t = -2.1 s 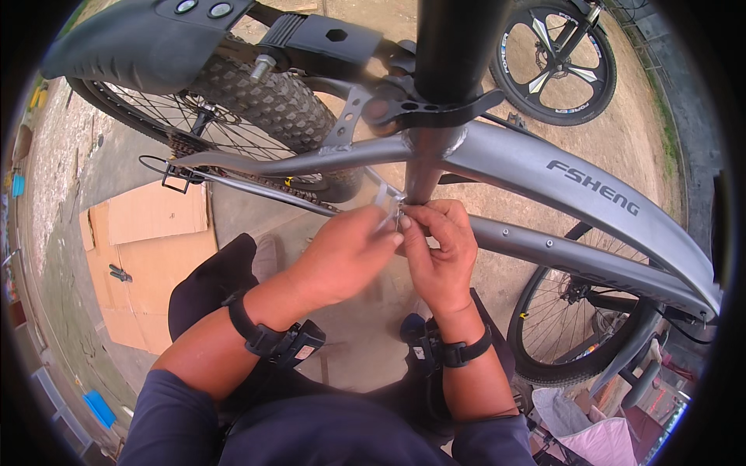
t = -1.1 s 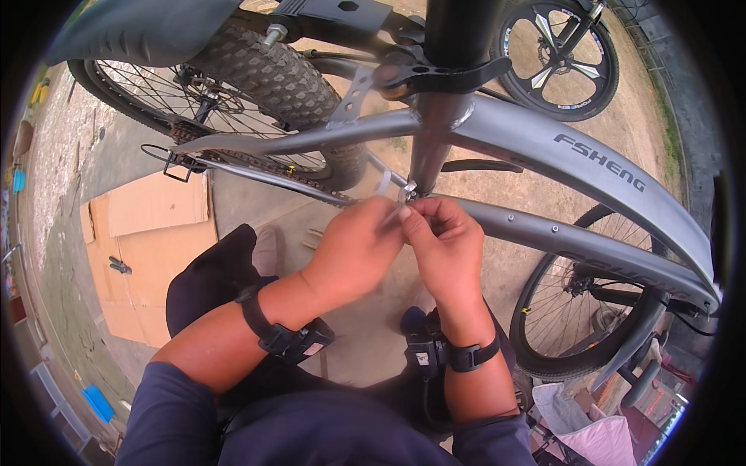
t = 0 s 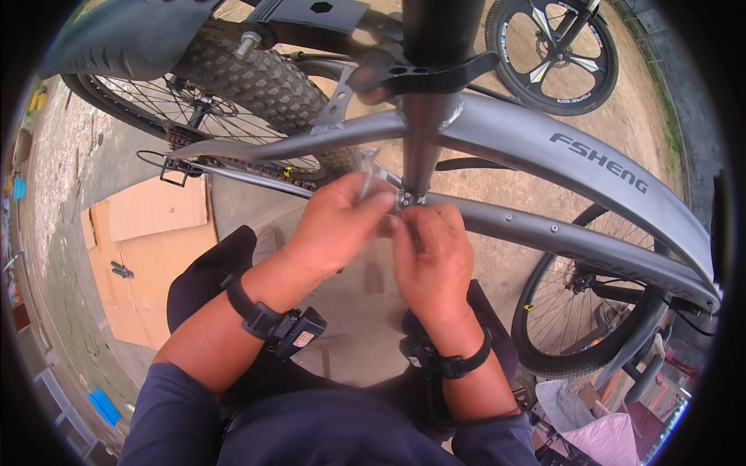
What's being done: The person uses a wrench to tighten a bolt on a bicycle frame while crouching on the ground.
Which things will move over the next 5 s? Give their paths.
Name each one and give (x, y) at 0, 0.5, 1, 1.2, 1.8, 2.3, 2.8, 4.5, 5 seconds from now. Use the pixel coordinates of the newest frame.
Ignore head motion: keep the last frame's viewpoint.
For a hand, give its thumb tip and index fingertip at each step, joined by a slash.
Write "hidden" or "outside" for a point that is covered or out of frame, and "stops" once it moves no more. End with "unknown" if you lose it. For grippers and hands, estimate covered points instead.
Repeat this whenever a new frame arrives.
left hand: (392, 193)/(392, 195) (393, 195)/(392, 195) (392, 191)/(391, 198) (389, 188)/(389, 195) (390, 190)/(390, 196) (389, 187)/(387, 200) (387, 188)/(385, 198) (375, 197)/(374, 207) (372, 203)/(372, 204)

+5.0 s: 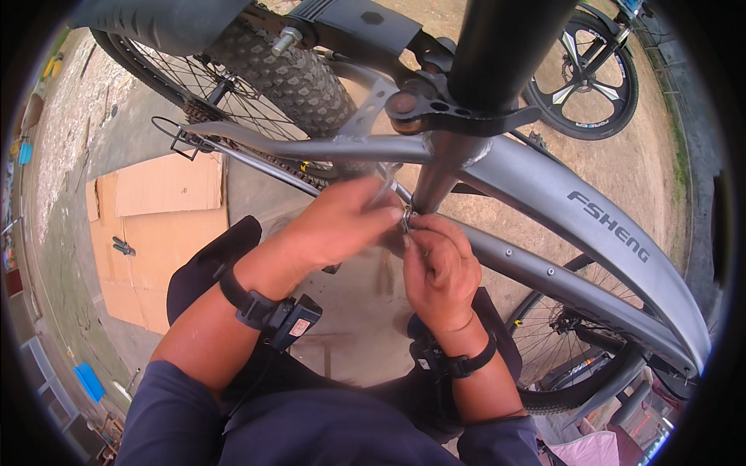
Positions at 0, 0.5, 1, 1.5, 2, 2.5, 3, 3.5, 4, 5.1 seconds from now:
silver combination wrench: (382, 191) (381, 195) (385, 197) (386, 196) (386, 195) (388, 194) (383, 191) (368, 198) (368, 195) (374, 192)
left hand: (395, 212)/(394, 212) (399, 214)/(404, 209) (398, 215)/(404, 208) (398, 216)/(402, 210) (393, 213)/(398, 211) (393, 209)/(399, 209) (391, 207)/(400, 205) (393, 222)/(394, 210) (387, 216)/(389, 210) (376, 211)/(382, 203)
right hand: (413, 240)/(417, 233) (406, 248)/(411, 240) (401, 247)/(410, 244) (403, 243)/(411, 237) (408, 243)/(417, 232) (401, 245)/(409, 235) (393, 245)/(403, 239) (390, 246)/(398, 237) (398, 256)/(395, 230) (398, 240)/(408, 218)

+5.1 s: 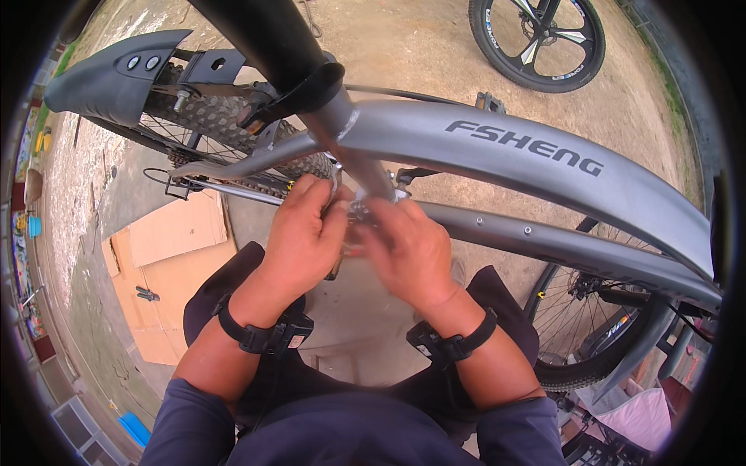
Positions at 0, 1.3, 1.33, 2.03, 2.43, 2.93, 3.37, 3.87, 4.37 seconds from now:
silver combination wrench: (333, 191) (334, 200) (334, 199) (341, 209) (346, 209) (343, 199) (339, 194) (328, 185) (330, 188)
left hand: (339, 207)/(344, 199) (352, 219)/(356, 212) (351, 219)/(354, 212) (348, 222)/(339, 200) (353, 223)/(344, 204) (342, 201)/(341, 183) (341, 194)/(339, 184) (348, 189)/(353, 188) (354, 187)/(357, 190)

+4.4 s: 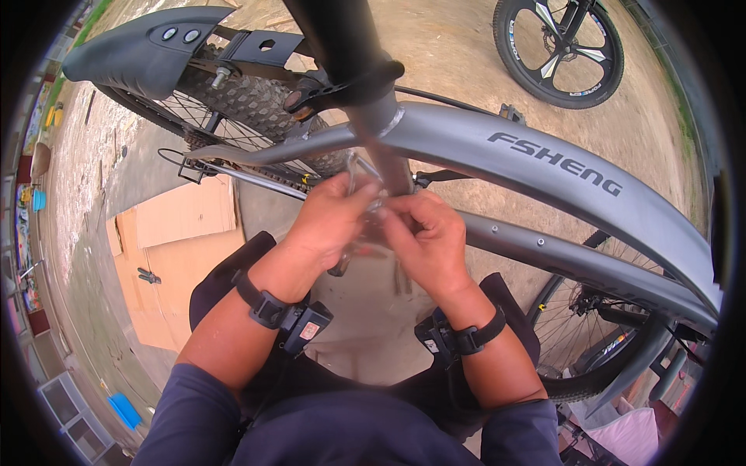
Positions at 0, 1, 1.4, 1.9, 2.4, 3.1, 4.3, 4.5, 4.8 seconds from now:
silver combination wrench: (351, 184) (340, 194) (344, 192) (345, 190) (350, 192) (366, 214) (360, 213) (360, 217) (345, 212)
left hand: (374, 185)/(377, 189) (375, 206)/(373, 194) (378, 205)/(375, 197) (372, 189)/(373, 191) (370, 192)/(368, 191) (359, 220)/(360, 210) (360, 247)/(371, 229) (355, 249)/(366, 233) (363, 218)/(369, 211)
right hand: (389, 216)/(389, 208) (393, 214)/(396, 207) (393, 219)/(394, 208) (391, 219)/(393, 208) (391, 219)/(392, 206) (407, 210)/(409, 206) (380, 215)/(376, 229) (380, 222)/(377, 235) (381, 228)/(389, 234)

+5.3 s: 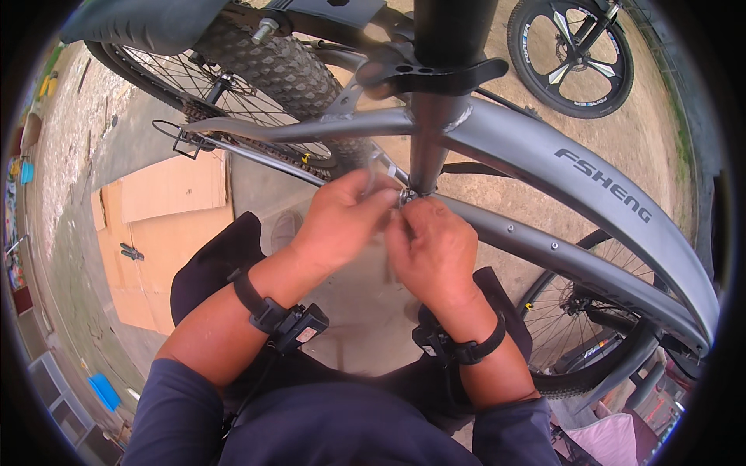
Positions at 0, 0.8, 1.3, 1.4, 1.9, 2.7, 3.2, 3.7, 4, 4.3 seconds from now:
silver combination wrench: (368, 185) (387, 176) (389, 171) (390, 170) (388, 170) (383, 181) (379, 186) (369, 169) stops
left hand: (390, 192)/(394, 192) (412, 190)/(412, 189) (413, 188)/(409, 186) (414, 188)/(410, 188) (415, 186)/(404, 192) (377, 196)/(375, 194) (391, 196)/(392, 197) (382, 173)/(382, 195) (370, 172)/(375, 190) (369, 174)/(375, 191)
right hand: (395, 220)/(404, 223) (411, 218)/(419, 221) (414, 215)/(421, 216) (415, 215)/(422, 218) (416, 205)/(426, 224) (408, 217)/(420, 224) (406, 220)/(417, 226) (411, 219)/(421, 225) stops

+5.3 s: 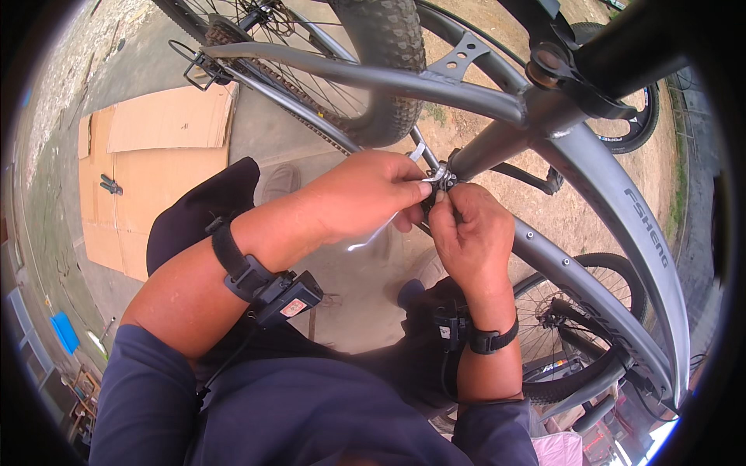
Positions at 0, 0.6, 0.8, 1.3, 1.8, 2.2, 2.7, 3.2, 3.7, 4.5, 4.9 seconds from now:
silver combination wrench: (393, 216) (391, 206) (405, 164) (335, 136) (361, 170) (399, 170) (396, 194) (390, 193) (386, 149) (383, 141) (401, 163)
left hand: (427, 189)/(422, 204) (419, 180)/(416, 199) (408, 173)/(400, 186) (350, 153)/(340, 155) (376, 180)/(358, 177) (429, 174)/(418, 176) (444, 163)/(437, 175) (434, 157)/(428, 169) (403, 152)/(389, 140) (368, 105)/(364, 118) (400, 144)/(386, 148)

